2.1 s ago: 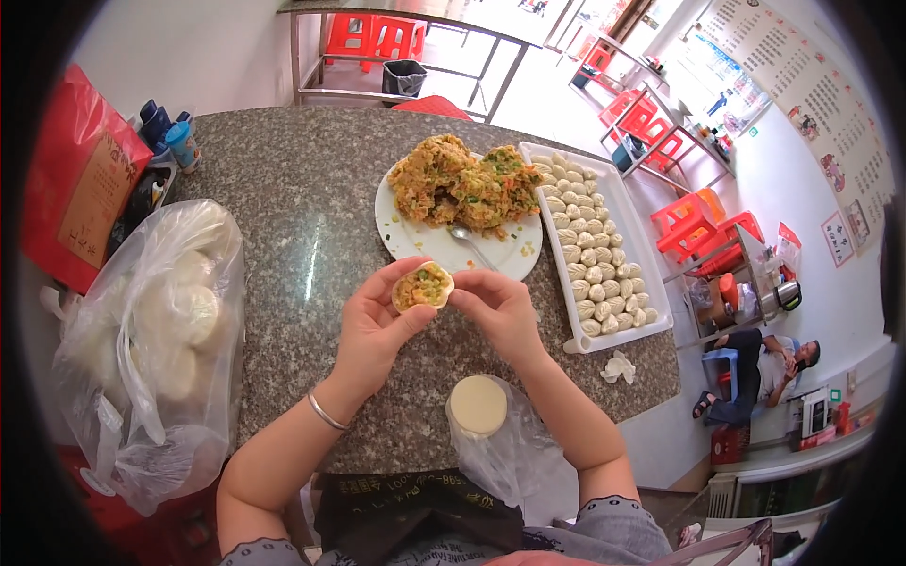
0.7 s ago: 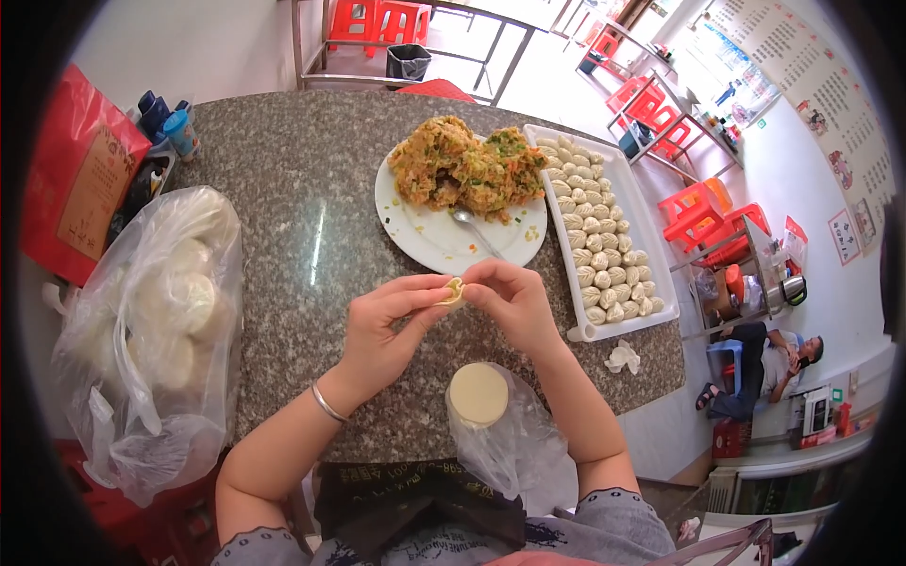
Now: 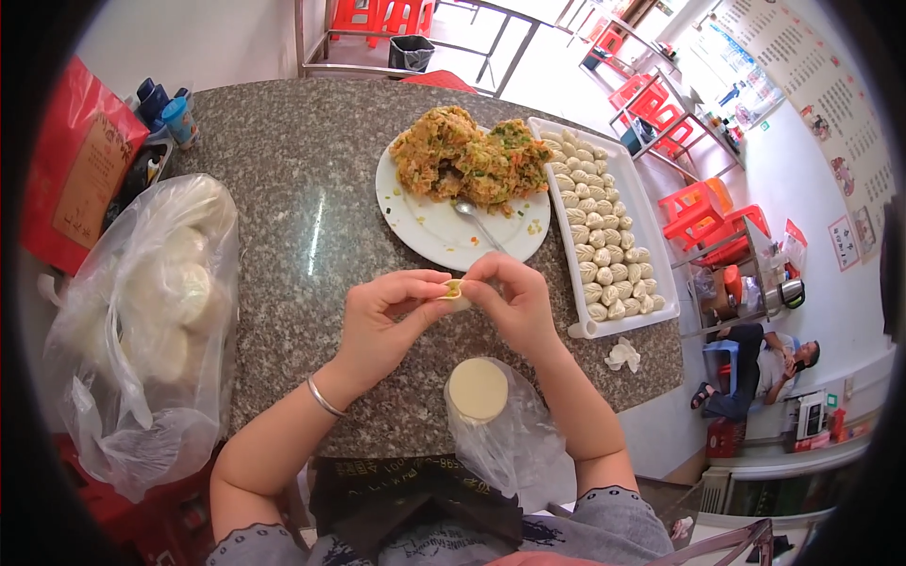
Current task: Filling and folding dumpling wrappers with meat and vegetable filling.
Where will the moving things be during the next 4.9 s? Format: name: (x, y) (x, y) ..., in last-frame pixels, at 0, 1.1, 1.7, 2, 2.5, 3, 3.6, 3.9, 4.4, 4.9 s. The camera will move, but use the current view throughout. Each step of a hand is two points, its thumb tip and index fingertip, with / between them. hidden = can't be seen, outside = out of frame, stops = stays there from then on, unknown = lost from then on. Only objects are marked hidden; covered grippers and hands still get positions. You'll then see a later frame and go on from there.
left hand: (444, 309)/(448, 292) (444, 309)/(452, 294) (437, 300)/(430, 273) (437, 304)/(436, 292) (434, 297)/(432, 290) (436, 306)/(434, 289) (434, 303)/(437, 292) (438, 302)/(439, 289) (437, 304)/(442, 293) (435, 294)/(436, 282)

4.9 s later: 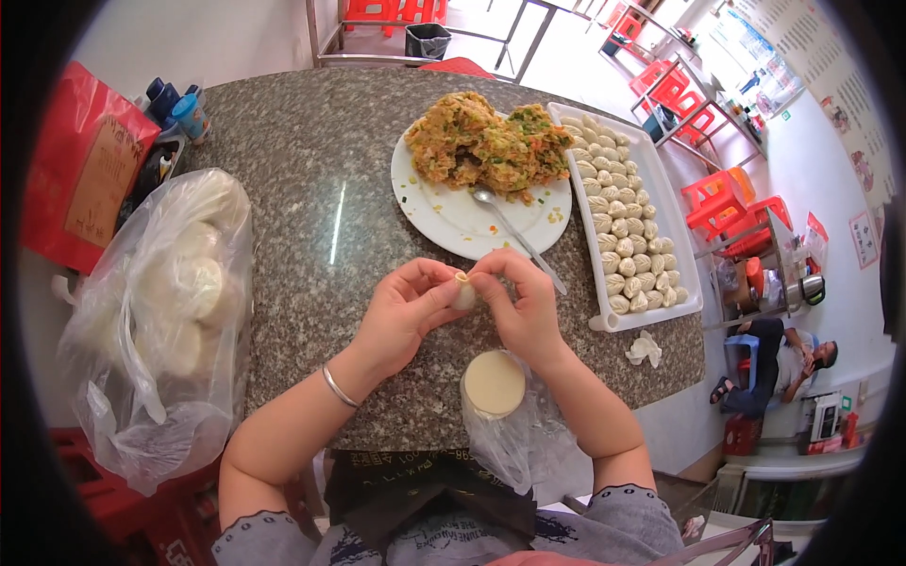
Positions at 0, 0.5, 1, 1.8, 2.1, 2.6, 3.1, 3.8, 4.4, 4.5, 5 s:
dumpling wrapper with filling: (463, 291) (462, 296) (470, 292) (676, 221) (646, 229) (647, 223) hidden hidden hidden hidden hidden
crumpled white tissue: (644, 350) (644, 350) (644, 350) (644, 350) (644, 350) (636, 351) (474, 277) (464, 284) (562, 334) (623, 339) (641, 348)
left hand: (451, 285)/(453, 272) (455, 285)/(456, 276) (449, 271)/(470, 272) (457, 287)/(467, 273) (451, 283)/(460, 270) (430, 259)/(464, 264) (422, 253)/(482, 270) (461, 287)/(466, 281) (502, 350)/(499, 326) (498, 371)/(501, 343) (492, 373)/(503, 356)
right hand: (475, 281)/(479, 278) (469, 285)/(475, 281) (489, 270)/(481, 263) (661, 220)/(667, 209) (652, 232)/(649, 222) (634, 355)/(637, 347) (478, 299)/(481, 280) (483, 284)/(478, 268) (581, 339)/(585, 335) (636, 347)/(638, 343) (645, 334)/(655, 319)

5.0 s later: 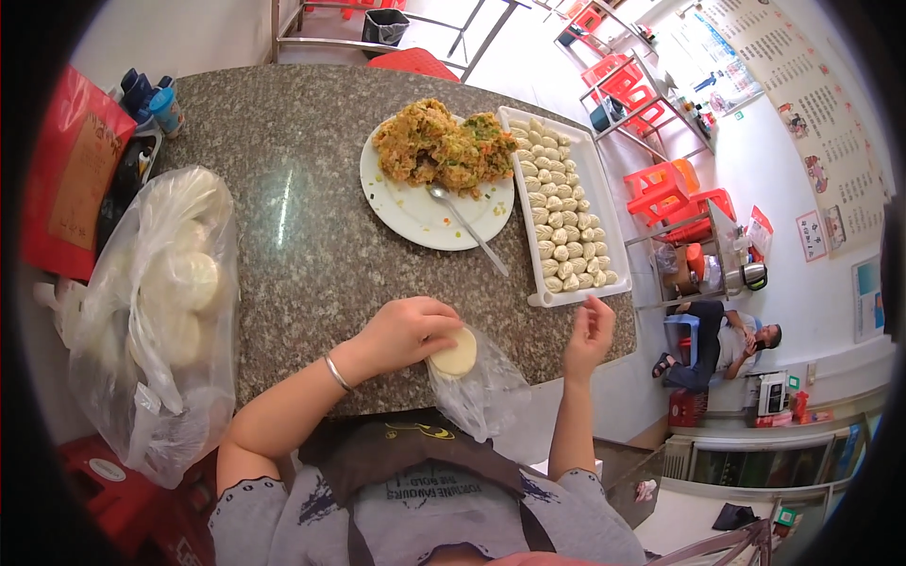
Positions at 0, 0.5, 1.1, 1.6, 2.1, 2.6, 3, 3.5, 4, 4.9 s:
dumpling wrapper with filling: (454, 350) (454, 350) (457, 350) (404, 267) (400, 249) (400, 252) (393, 247) (390, 245) (387, 239) (384, 238)
metal spoon: (464, 222) (459, 218) (447, 222) (447, 218) (422, 248) (484, 216) (422, 255) (414, 266) (418, 254) (435, 235)
left hand: (450, 344)/(459, 328) (452, 348)/(458, 333) (447, 338)/(451, 327) (395, 256)/(401, 249) (370, 232)/(399, 227) (378, 234)/(400, 233) (373, 231)/(394, 229) (367, 227)/(388, 226) (367, 223)/(387, 219) (358, 218)/(379, 217)
right hand: (580, 311)/(588, 298) (472, 250)/(476, 220) (467, 247)/(459, 232) (467, 245)/(459, 232) (451, 283)/(440, 262) (498, 254)/(493, 239) (452, 294)/(439, 273) (453, 306)/(438, 285) (457, 299)/(444, 274) (462, 272)/(453, 253)

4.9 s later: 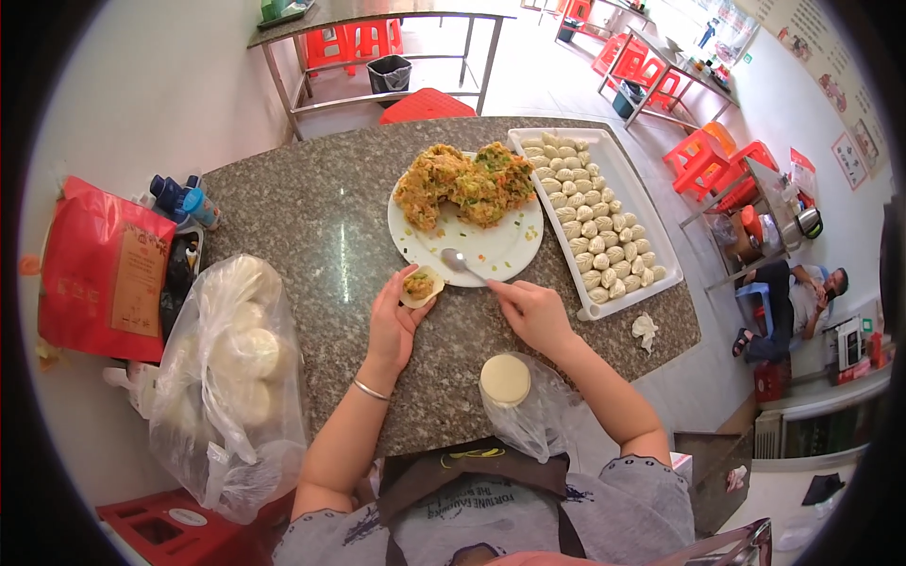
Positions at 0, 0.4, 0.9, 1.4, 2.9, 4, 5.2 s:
dumpling wrapper with filling: (420, 286) (420, 282) (433, 285) (426, 294) (428, 294) (434, 302) (458, 313)
metal spoon: (471, 272) (474, 245) (483, 253) stops
left hand: (393, 273)/(415, 266) (429, 291)/(417, 264) (434, 297)/(432, 278) (429, 299)/(415, 276) (430, 302)/(411, 275) (436, 305)/(433, 293) (446, 311)/(445, 301)
right hand: (503, 301)/(491, 285) (486, 277)/(481, 264) (452, 279)/(447, 274) (447, 294)/(446, 288) (446, 290)/(449, 286) (445, 296)/(447, 292) (456, 304)/(457, 299)

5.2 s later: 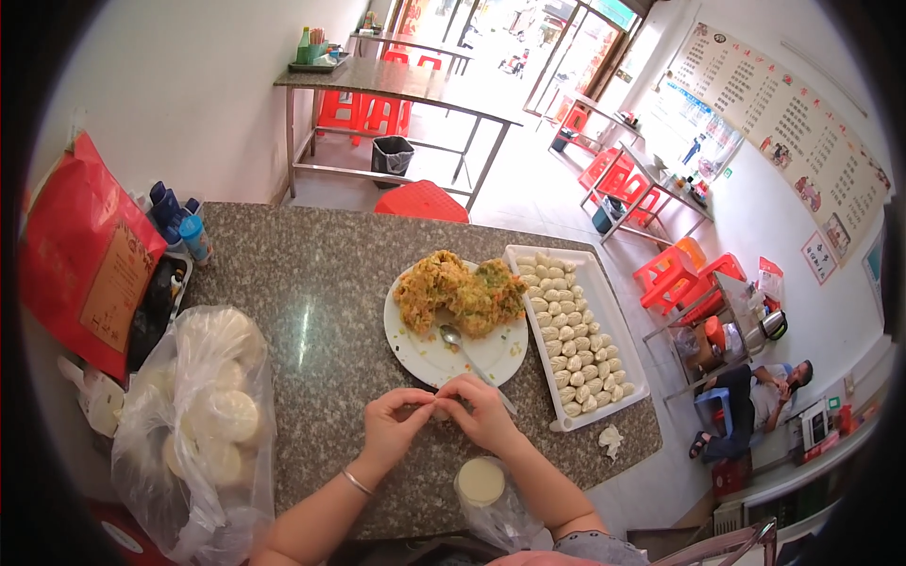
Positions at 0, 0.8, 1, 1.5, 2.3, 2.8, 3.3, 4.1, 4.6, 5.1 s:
dumpling wrapper with filling: (440, 410) (440, 406) (444, 398) (441, 402) (601, 325) (597, 325) hidden hidden hidden hidden
dumpling wrapper with filling: (480, 480) (480, 480) (480, 480) (480, 480) (480, 480) (471, 456) (427, 410) (440, 412) (442, 412) (433, 399)
metal spoon: (471, 364) (471, 364) (471, 364) (471, 364) (471, 364) (471, 364) (469, 349) (454, 307) (475, 339) (471, 368)
left hand: (431, 407)/(432, 398) (429, 398)/(436, 390) (426, 393)/(439, 384) (421, 387)/(443, 382) (469, 468)/(472, 456) (462, 440)/(461, 438) (423, 399)/(429, 393) (432, 396)/(449, 394) (433, 396)/(455, 398) (416, 379)/(440, 377)
right hand: (443, 402)/(443, 398) (444, 394)/(449, 391) (456, 381)/(455, 377) (456, 394)/(453, 381) (599, 330)/(596, 320) (608, 313)/(608, 301) (488, 376)/(486, 351) (479, 330)/(472, 322) (505, 369)/(496, 354) (500, 396)/(492, 381)

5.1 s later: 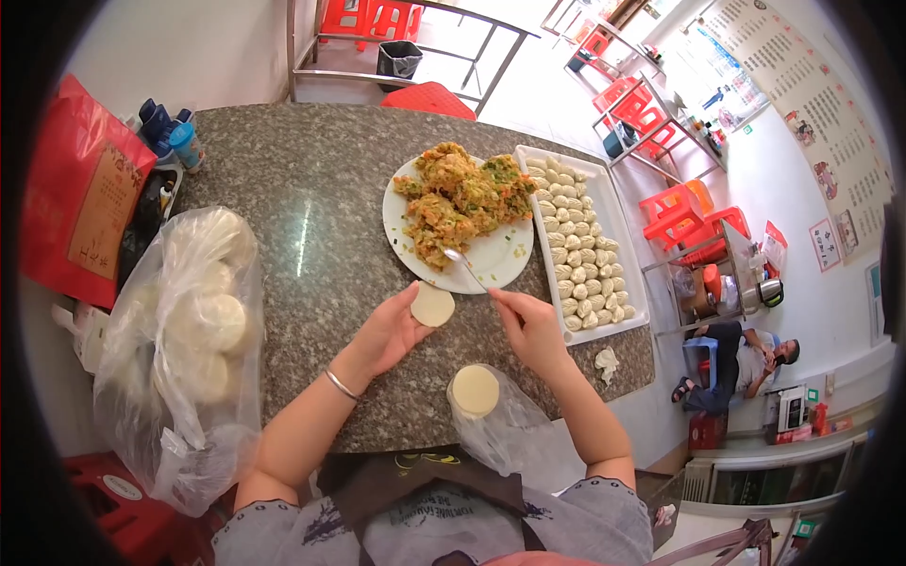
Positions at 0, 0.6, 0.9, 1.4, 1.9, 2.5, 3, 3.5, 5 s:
dumpling wrapper with filling: (430, 304) (428, 297) (433, 294) (428, 294) (416, 293) (418, 296) (419, 295) (408, 291) (440, 300)
metal spoon: (471, 273) (468, 287) (462, 300) (454, 302) (450, 296) (467, 286) (447, 296) (451, 290) (471, 266)
left hand: (413, 282)/(439, 282) (405, 275)/(431, 276) (400, 273)/(433, 274) (405, 280)/(428, 273) (396, 275)/(417, 270) (398, 280)/(418, 276) (398, 280)/(416, 274) (390, 276)/(407, 270) (437, 315)/(438, 301)
right hand: (501, 305)/(492, 289) (495, 314)/(489, 301) (490, 327)/(481, 312) (484, 337)/(475, 320) (481, 326)/(472, 311) (496, 322)/(485, 306) (482, 325)/(471, 307) (484, 324)/(474, 308) (455, 304)/(455, 298)

